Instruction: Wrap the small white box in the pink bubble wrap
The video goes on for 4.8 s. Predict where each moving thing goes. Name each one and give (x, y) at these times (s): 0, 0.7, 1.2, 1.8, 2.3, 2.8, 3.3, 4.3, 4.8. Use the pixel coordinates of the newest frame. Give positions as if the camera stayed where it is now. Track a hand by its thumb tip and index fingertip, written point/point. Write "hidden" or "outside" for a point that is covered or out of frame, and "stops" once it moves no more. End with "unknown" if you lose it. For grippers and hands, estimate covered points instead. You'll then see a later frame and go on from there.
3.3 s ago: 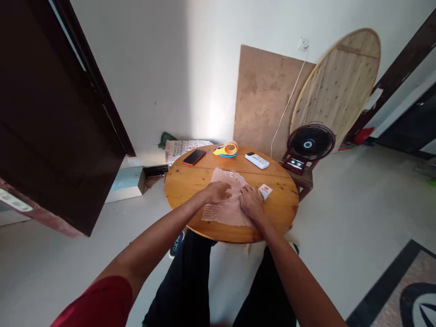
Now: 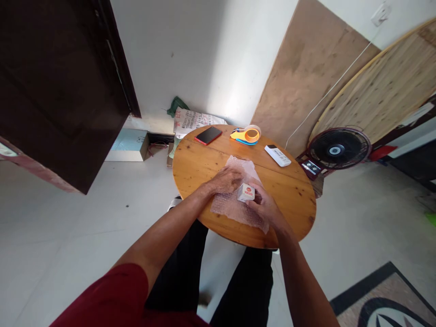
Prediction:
pink bubble wrap sheet: (240, 195) (240, 195) (240, 195) (242, 184) (244, 180) (248, 181) (248, 181) (244, 180) (242, 180)
left hand: (237, 184)/(245, 180) (236, 184)/(246, 178) (235, 185)/(245, 180) (243, 185)/(248, 181) (249, 189)/(247, 188) (248, 190)/(242, 188) (247, 191)/(243, 187) (237, 183)/(236, 178) (231, 182)/(225, 173)
right hand: (247, 201)/(247, 184) (248, 199)/(249, 180) (249, 226)/(248, 210) (260, 202)/(254, 202) (259, 188)/(256, 188) (257, 193)/(254, 190) (258, 192)/(257, 191) (252, 195)/(248, 191) (251, 196)/(248, 193)

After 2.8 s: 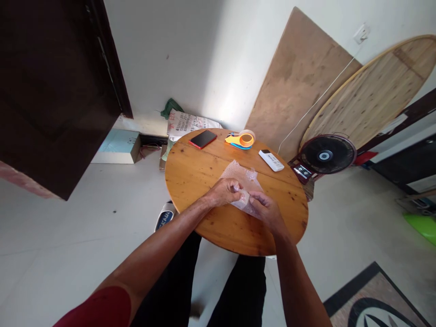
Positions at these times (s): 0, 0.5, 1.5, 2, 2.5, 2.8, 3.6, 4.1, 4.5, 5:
left hand: (242, 196)/(236, 194) (241, 197)/(237, 193) (231, 188)/(230, 184) (225, 187)/(219, 177) (223, 191)/(216, 190) (223, 188)/(214, 182) (227, 191)/(222, 184) (232, 194)/(227, 192) (235, 193)/(233, 193) (237, 193)/(235, 193)

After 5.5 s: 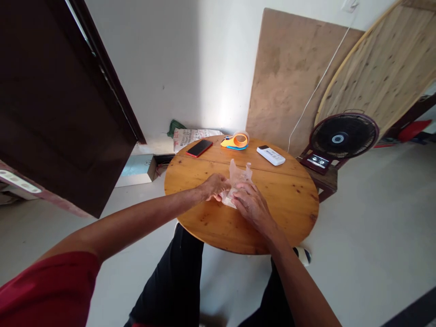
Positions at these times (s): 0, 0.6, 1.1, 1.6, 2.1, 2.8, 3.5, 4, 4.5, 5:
pink bubble wrap sheet: (237, 185) (239, 186) (244, 190) (244, 190) (243, 188) (237, 184) (232, 185) stops
left hand: (231, 191)/(231, 190) (230, 197)/(230, 202) (230, 199)/(236, 198) (230, 200)/(236, 197) (232, 203)/(235, 200) (237, 205)/(242, 200) (233, 204)/(238, 190) (233, 198)/(232, 199) stops
right hand: (236, 199)/(233, 200) (242, 203)/(238, 198) (253, 201)/(255, 195) (254, 205)/(264, 198) (255, 200)/(259, 193) (244, 190)/(245, 185) (241, 196)/(239, 186) (239, 202)/(239, 186) (247, 190)/(246, 181) (239, 168)/(242, 173)

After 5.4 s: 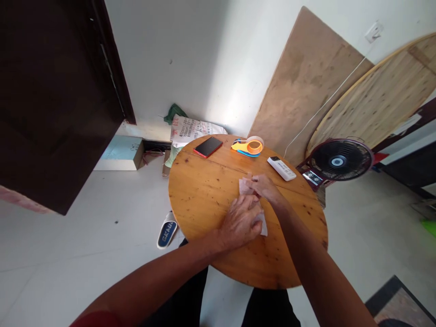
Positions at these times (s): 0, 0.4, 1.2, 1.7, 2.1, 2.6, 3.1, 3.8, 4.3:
pink bubble wrap sheet: (253, 202) (254, 203) (254, 205) (256, 204) (256, 205) (260, 202) (261, 212) (259, 227) (255, 231)
left hand: (257, 222)/(262, 216) (257, 221)/(261, 219) (258, 220)/(261, 221) (268, 222)/(260, 225) (262, 222)/(260, 225) (259, 222)/(259, 220) (256, 221)/(251, 209) (254, 224)/(256, 218) (248, 235)/(256, 217)
right hand: (245, 182)/(250, 189) (259, 186)/(260, 189) (252, 186)/(253, 189) (255, 186)/(254, 189) (256, 185)/(256, 188) (267, 184)/(269, 187) (273, 204)/(273, 208) (271, 234)/(263, 227) (264, 243)/(259, 241)

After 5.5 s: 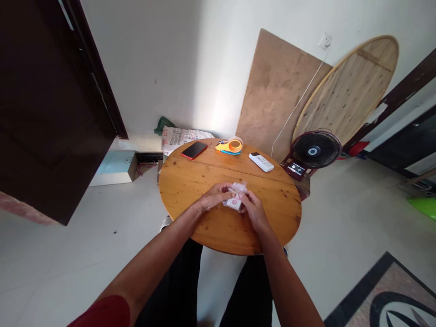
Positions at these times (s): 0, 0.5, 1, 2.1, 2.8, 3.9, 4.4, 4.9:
right hand: (241, 195)/(238, 195) (241, 196)/(237, 195) (240, 197)/(237, 193) (240, 194)/(234, 192) (237, 199)/(235, 192) (245, 198)/(241, 191) (243, 199)/(243, 188) (241, 193)/(239, 188)

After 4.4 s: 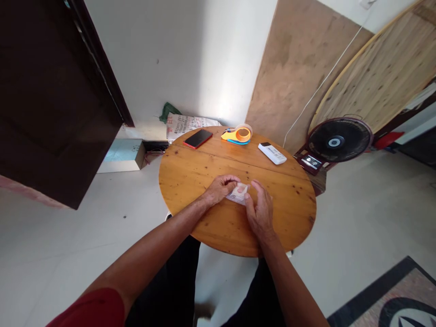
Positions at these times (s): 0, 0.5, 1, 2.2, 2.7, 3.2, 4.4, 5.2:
left hand: (240, 184)/(241, 183) (240, 185)/(241, 183) (239, 184)/(241, 182) (240, 184)/(241, 183) (240, 185)/(241, 183) (240, 184)/(240, 183) (237, 182)/(235, 178) (161, 168)/(156, 164)
right hand: (248, 195)/(249, 183) (246, 188)/(245, 183) (246, 187)/(241, 186) (241, 198)/(238, 191) (241, 198)/(243, 184) (241, 198)/(240, 188) (244, 198)/(244, 187) (243, 197)/(241, 188)

